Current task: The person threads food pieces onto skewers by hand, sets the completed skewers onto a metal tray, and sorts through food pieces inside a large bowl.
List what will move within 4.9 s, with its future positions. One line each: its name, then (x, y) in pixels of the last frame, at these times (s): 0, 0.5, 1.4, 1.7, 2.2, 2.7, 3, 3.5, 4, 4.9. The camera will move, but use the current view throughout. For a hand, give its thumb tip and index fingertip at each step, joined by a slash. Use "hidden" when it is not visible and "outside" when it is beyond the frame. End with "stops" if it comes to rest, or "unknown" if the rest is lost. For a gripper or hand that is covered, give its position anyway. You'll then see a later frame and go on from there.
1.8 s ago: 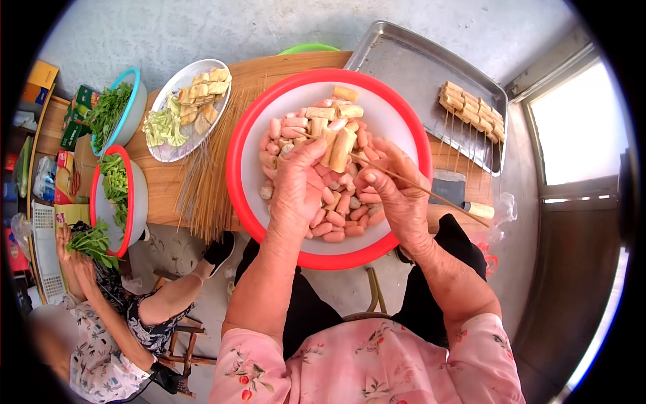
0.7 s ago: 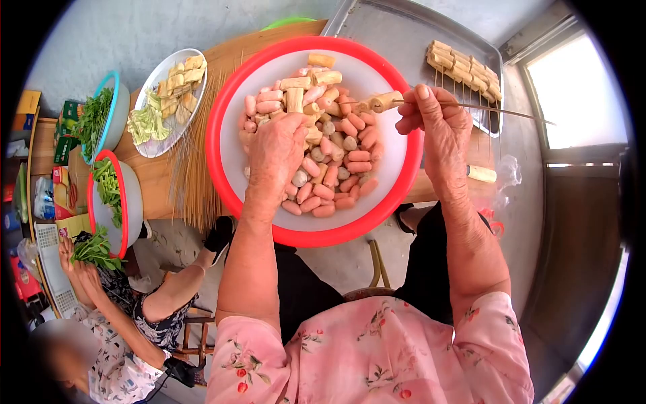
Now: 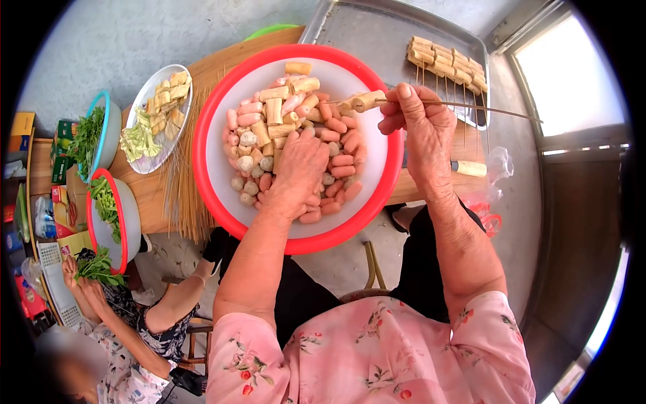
bamboo skewer with tofu rolls: (429, 102) (413, 103) (390, 111) (381, 110) (370, 118) (402, 96) (378, 108) (355, 119) (355, 116) (365, 104)
pale yellow tofu roll: hidden (285, 113) (271, 110) (270, 112) (275, 116) (320, 105) (321, 144) (307, 152) (308, 154) (286, 122)
left hand: (321, 161)/(321, 157) (282, 113)/(294, 101) (265, 113)/(268, 104) (266, 116)/(275, 109) (271, 122)/(277, 117) (256, 117)/(261, 116) (249, 117)/(247, 112) (252, 117)/(252, 111) (251, 120)/(253, 115) (266, 126)/(275, 124)
right hand: (403, 86)/(388, 98) (409, 86)/(386, 97) (394, 97)/(371, 108) (381, 104)/(362, 112) (350, 113)/(338, 122) (384, 85)/(373, 97) (360, 105)/(362, 124) (328, 131)/(336, 138) (332, 123)/(334, 135) (381, 89)/(364, 106)

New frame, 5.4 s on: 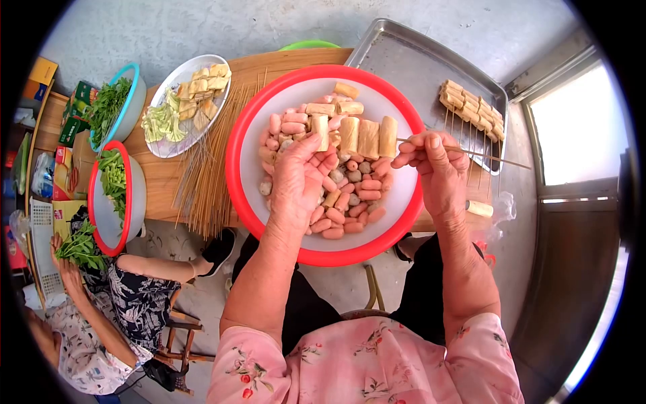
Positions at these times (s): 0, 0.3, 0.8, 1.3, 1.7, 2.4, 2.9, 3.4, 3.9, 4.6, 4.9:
bamboo skewer with tofu rolls: (424, 144) (421, 143) (404, 144) (369, 148) (351, 155) (501, 142) (498, 139) stops
pale yellow tofu roll: (349, 135) (345, 134) (331, 134) (304, 131) (290, 122) (508, 114) (502, 116) stops
pale yellow tofu roll: (320, 132) (321, 132) (313, 131) (288, 126) (276, 115) (508, 108) (503, 112) stops
left hand: (312, 135)/(318, 134) (314, 135)/(319, 134) (308, 134)/(310, 125) (281, 128)/(285, 118) (270, 119)/(283, 112) (311, 124)/(313, 120) (308, 125)/(314, 119) (211, 142)/(215, 139) (164, 185)/(168, 185) (245, 213)/(244, 212) (259, 218)/(253, 215)
right hand: (434, 134)/(412, 143) (431, 135)/(409, 142) (413, 139)/(391, 136) (389, 163)/(387, 155) (414, 185)/(410, 178) (509, 163)/(504, 167) (504, 167)/(499, 168) (462, 151)/(464, 142) (410, 162)/(425, 136) (427, 198)/(428, 185) (428, 214)/(433, 200)

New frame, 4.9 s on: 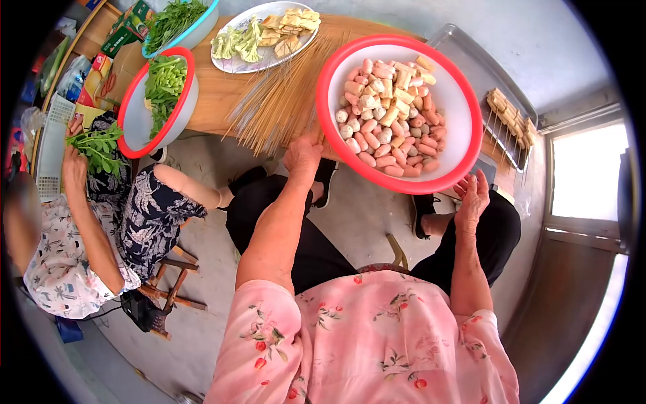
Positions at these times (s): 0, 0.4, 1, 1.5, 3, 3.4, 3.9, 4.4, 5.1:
thin bamboo skewer: hidden (307, 130) (311, 132) (474, 201) (519, 185) (516, 193) (497, 217) (492, 221) (483, 220)
golden tofu roll: hidden hidden hidden hidden hidden (429, 153) (407, 136) (404, 135) (408, 142)
left hand: (321, 146)/(314, 143) (314, 150)/(309, 155) (301, 155)/(302, 160) (427, 256)/(427, 261) (419, 161)/(418, 151) (426, 152)/(422, 150) (402, 132)/(405, 130) (398, 131)/(402, 131) (406, 137)/(406, 133)
right hand: (474, 175)/(476, 169) (467, 182)/(466, 176) (466, 187)/(464, 181) (471, 186)/(494, 165) (513, 163)/(507, 156) (510, 167)/(503, 158) (496, 194)/(476, 189) (488, 200)/(468, 199) (480, 198)/(460, 195)

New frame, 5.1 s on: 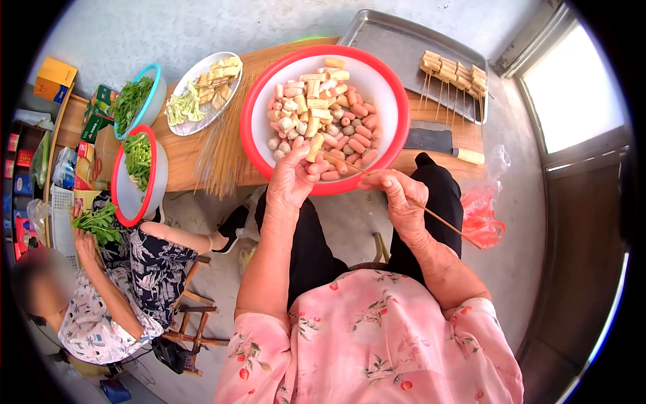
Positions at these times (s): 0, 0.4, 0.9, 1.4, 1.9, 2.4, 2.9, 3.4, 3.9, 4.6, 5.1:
thin bamboo skewer: (404, 195) (399, 195) (384, 188) (387, 184) (435, 165) (440, 164) (438, 165) (435, 166) (412, 183) (397, 183) (386, 168)
golden tofu roll: (314, 147) (315, 150) (327, 156) (332, 156) (390, 120) (394, 119) (390, 122) (387, 125) (356, 147) (348, 149) (336, 138)
pale yellow tofu roll: hidden hidden hidden hidden hidden hidden hidden (347, 149) (316, 131) (318, 132) (326, 133)
left hand: (307, 145)/(313, 140) (307, 148)/(312, 140) (318, 155)/(326, 148) (321, 150)/(333, 156) (306, 134)/(308, 129) (334, 151)/(333, 145) (337, 165)/(335, 153) (345, 156)/(340, 151) (305, 130)/(314, 132) (308, 133)/(314, 131) (318, 134)/(327, 129)
right hand: (385, 175)/(371, 179) (379, 174)/(365, 178) (361, 168)/(350, 172) (363, 162)/(350, 167) (427, 136)/(407, 139) (432, 136)/(410, 138) unknown

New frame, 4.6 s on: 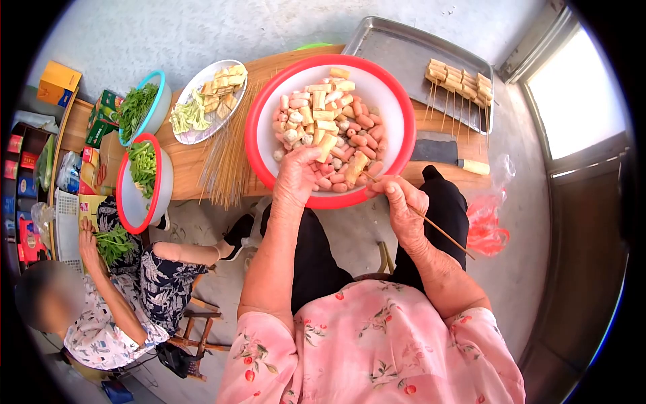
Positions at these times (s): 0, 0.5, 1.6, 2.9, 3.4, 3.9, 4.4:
thin bamboo skewer: (404, 202) (393, 187) (426, 185) (410, 186) (408, 189) (398, 189) (393, 188)
golden tofu roll: (355, 168) (343, 156) (379, 146) (359, 158) (354, 162) (349, 162) (345, 162)
pale yellow tofu roll: (325, 147) (333, 149) (369, 137) (345, 153) (341, 157) (336, 156) (333, 156)
left hand: (315, 149)/(321, 146) (325, 151)/(334, 145) (326, 144)/(311, 128) (311, 143)/(317, 138) (308, 143)/(313, 140) (307, 143)/(313, 143) (316, 146)/(322, 145)
right hand: (388, 182)/(376, 185) (379, 165)/(365, 173) (417, 156)/(397, 163) (403, 165)/(384, 171) (392, 168)/(376, 176) (384, 171)/(371, 178) (380, 168)/(368, 178)

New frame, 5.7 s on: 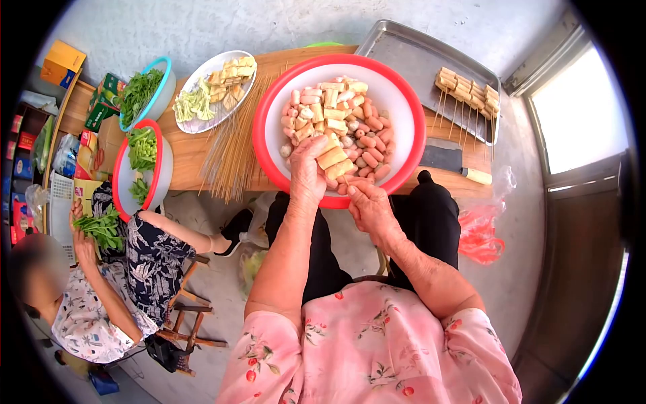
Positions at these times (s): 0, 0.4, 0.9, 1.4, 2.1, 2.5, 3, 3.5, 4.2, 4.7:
thin bamboo skewer: (358, 203) (353, 204) (355, 204) (354, 153) (419, 105) (420, 105) (426, 108) (427, 103) (426, 95) (417, 95)
golden tofu roll: (339, 170) (332, 170) (334, 171) (318, 124) (380, 73) (381, 76) (384, 78) (388, 75) (383, 72) (377, 79)
pale yellow tofu roll: (331, 158) (324, 159) (327, 161) (310, 116) (373, 67) (374, 70) (376, 73) (380, 70) (373, 66) (365, 74)
pale yellow tofu roll: (325, 145) (320, 147) (323, 148) (302, 109) (366, 61) (367, 65) (369, 68) (373, 66) (363, 62) (355, 70)
pale yellow tofu roll: hidden hidden hidden hidden hidden hidden hidden (329, 101) (345, 107) (338, 95)
left hand: (326, 135)/(334, 133) (318, 139)/(326, 139) (321, 138)/(328, 136) (299, 97)/(307, 91) (338, 123)/(343, 119) (340, 121)/(345, 116) (340, 125)/(339, 125) (337, 127)/(338, 123) (341, 109)/(343, 104) (334, 93)/(335, 88)
right hand: (350, 184)/(341, 190) (343, 187)/(335, 195) (340, 176)/(334, 190) (357, 141)/(349, 122) (400, 84)/(390, 88) (397, 86)/(391, 87) (404, 85)/(394, 89) (408, 83)/(399, 86) (414, 77)/(402, 79) (408, 81)/(397, 86)

